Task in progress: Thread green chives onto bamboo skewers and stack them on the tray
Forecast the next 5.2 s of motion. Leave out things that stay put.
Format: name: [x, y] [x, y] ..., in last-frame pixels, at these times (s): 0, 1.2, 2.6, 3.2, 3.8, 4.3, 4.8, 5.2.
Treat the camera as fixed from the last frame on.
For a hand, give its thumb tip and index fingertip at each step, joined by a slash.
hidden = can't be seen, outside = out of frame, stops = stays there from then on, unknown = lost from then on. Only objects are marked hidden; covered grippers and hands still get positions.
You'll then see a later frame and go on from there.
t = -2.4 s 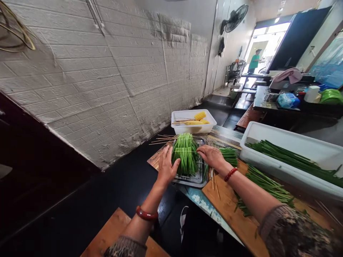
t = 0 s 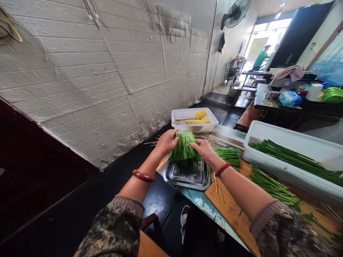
bunch of chive skewers: [184, 161] [184, 161] [191, 158] [184, 158] [179, 158] [192, 158] [191, 158] [191, 156]
left hand: [178, 140]/[180, 132] [187, 142]/[183, 134] [192, 147]/[187, 139] [184, 149]/[180, 136] [184, 144]/[171, 123] [184, 142]/[182, 136] [191, 166]/[188, 152] [190, 162]/[188, 149]

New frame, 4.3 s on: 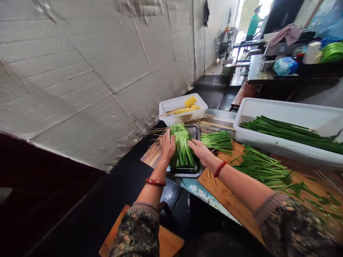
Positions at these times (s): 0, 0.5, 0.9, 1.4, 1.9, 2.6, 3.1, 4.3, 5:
bunch of chive skewers: [182, 150] [180, 149] [180, 148] [178, 144] stops
bamboo skewer of green chives: [217, 141] [217, 141] [217, 141] [217, 141] [217, 141] [217, 141] [217, 141] [256, 156] [290, 215]
left hand: [171, 136]/[169, 129] [180, 158]/[177, 144] [179, 154]/[176, 141] [178, 153]/[178, 142] [203, 177]/[208, 172] [209, 179]/[213, 174] [212, 163]/[210, 156] [265, 212]/[271, 197] [318, 232]/[297, 212]
right hand: [186, 142]/[185, 143] [182, 167]/[179, 150] [185, 165]/[182, 150] [184, 164]/[180, 150] [212, 147]/[210, 148] [223, 155]/[220, 147] [304, 208]/[287, 191] [273, 195]/[266, 170] outside/[336, 254]

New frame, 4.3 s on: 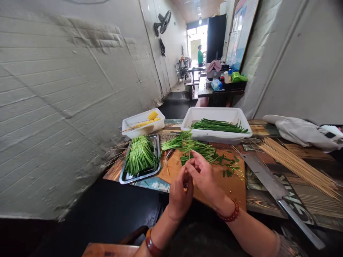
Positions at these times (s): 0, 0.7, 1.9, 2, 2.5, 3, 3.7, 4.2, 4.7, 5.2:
bamboo skewer of green chives: [188, 146] [204, 176] [205, 180] [205, 180] [210, 184] [214, 187] [223, 186] [225, 183] [227, 180] [224, 177]
left hand: [190, 178]/[187, 165] [202, 174]/[201, 170] [206, 176]/[207, 176] [207, 176]/[208, 176] [212, 179]/[212, 178] [219, 182]/[220, 181] [211, 173]/[210, 174] [214, 160]/[213, 163] [219, 159]/[218, 160] [220, 158]/[218, 157]
right hand: [186, 163]/[188, 151] [223, 183]/[217, 184] [218, 177]/[221, 181] [218, 176]/[222, 181] [220, 180]/[219, 182] [227, 182]/[225, 184] [235, 181]/[241, 191] [239, 181]/[236, 185] [242, 180]/[242, 186] [236, 176]/[235, 182]

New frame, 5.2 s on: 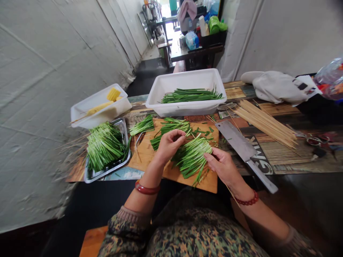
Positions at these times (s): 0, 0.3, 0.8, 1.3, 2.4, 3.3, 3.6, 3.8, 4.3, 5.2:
bamboo skewer of green chives: [193, 156] [192, 155] [193, 156] [192, 156] [192, 157] [193, 159] [205, 169] [202, 168] [192, 162] [191, 161]
single green chive stalk: [185, 136] [188, 134] [190, 131] [188, 132] [190, 134] [188, 138] hidden hidden hidden hidden
left hand: [187, 137]/[186, 137] [189, 136]/[188, 135] [191, 134]/[189, 135] [189, 133]/[187, 136] [191, 136]/[189, 140] [189, 139]/[191, 143] [183, 141]/[185, 143] [187, 143]/[188, 145] [189, 136]/[187, 139] [191, 137]/[189, 139]
right hand: [203, 154]/[204, 159] [203, 153]/[203, 158] [203, 153]/[204, 159] [202, 153]/[202, 159] [203, 154]/[200, 159] [205, 157]/[203, 161] [218, 166]/[215, 168] [215, 165]/[213, 166] [203, 157]/[202, 162] [204, 157]/[202, 162]

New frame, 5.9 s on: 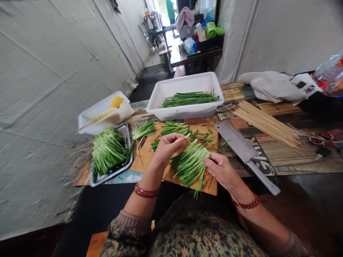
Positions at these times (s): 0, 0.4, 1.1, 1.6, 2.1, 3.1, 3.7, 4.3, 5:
bamboo skewer of green chives: [190, 163] [190, 163] [190, 163] [190, 163] [190, 163] [190, 163] [189, 161] [188, 161] [197, 156]
left hand: [187, 139]/[186, 141] [188, 139]/[186, 142] [188, 139]/[186, 142] [187, 139]/[185, 141] [187, 139]/[186, 142] [188, 139]/[186, 142] [189, 140]/[185, 146] [187, 143]/[189, 148] [171, 137]/[189, 145]
right hand: [202, 159]/[200, 163] [202, 159]/[199, 163] [201, 159]/[199, 163] [201, 159]/[198, 163] [201, 159]/[199, 164] [201, 158]/[199, 163] [200, 158]/[200, 165] [198, 156]/[199, 161] [209, 150]/[216, 156]

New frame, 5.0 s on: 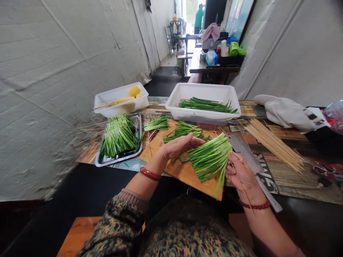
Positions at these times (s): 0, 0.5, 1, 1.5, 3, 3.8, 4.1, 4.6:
bamboo skewer of green chives: [211, 157] [210, 158] [208, 159] [209, 160] [203, 158] stops
left hand: [194, 134]/[206, 145] [181, 131]/[195, 145] [187, 144]/[188, 148] [192, 143]/[191, 145] [208, 135]/[203, 138] stops
right hand: [226, 154]/[229, 161] [225, 156]/[229, 162] [221, 157]/[221, 163] [223, 158]/[222, 164] [217, 155]/[215, 162] [218, 157]/[217, 166] [217, 157]/[217, 165] [215, 157]/[214, 164]

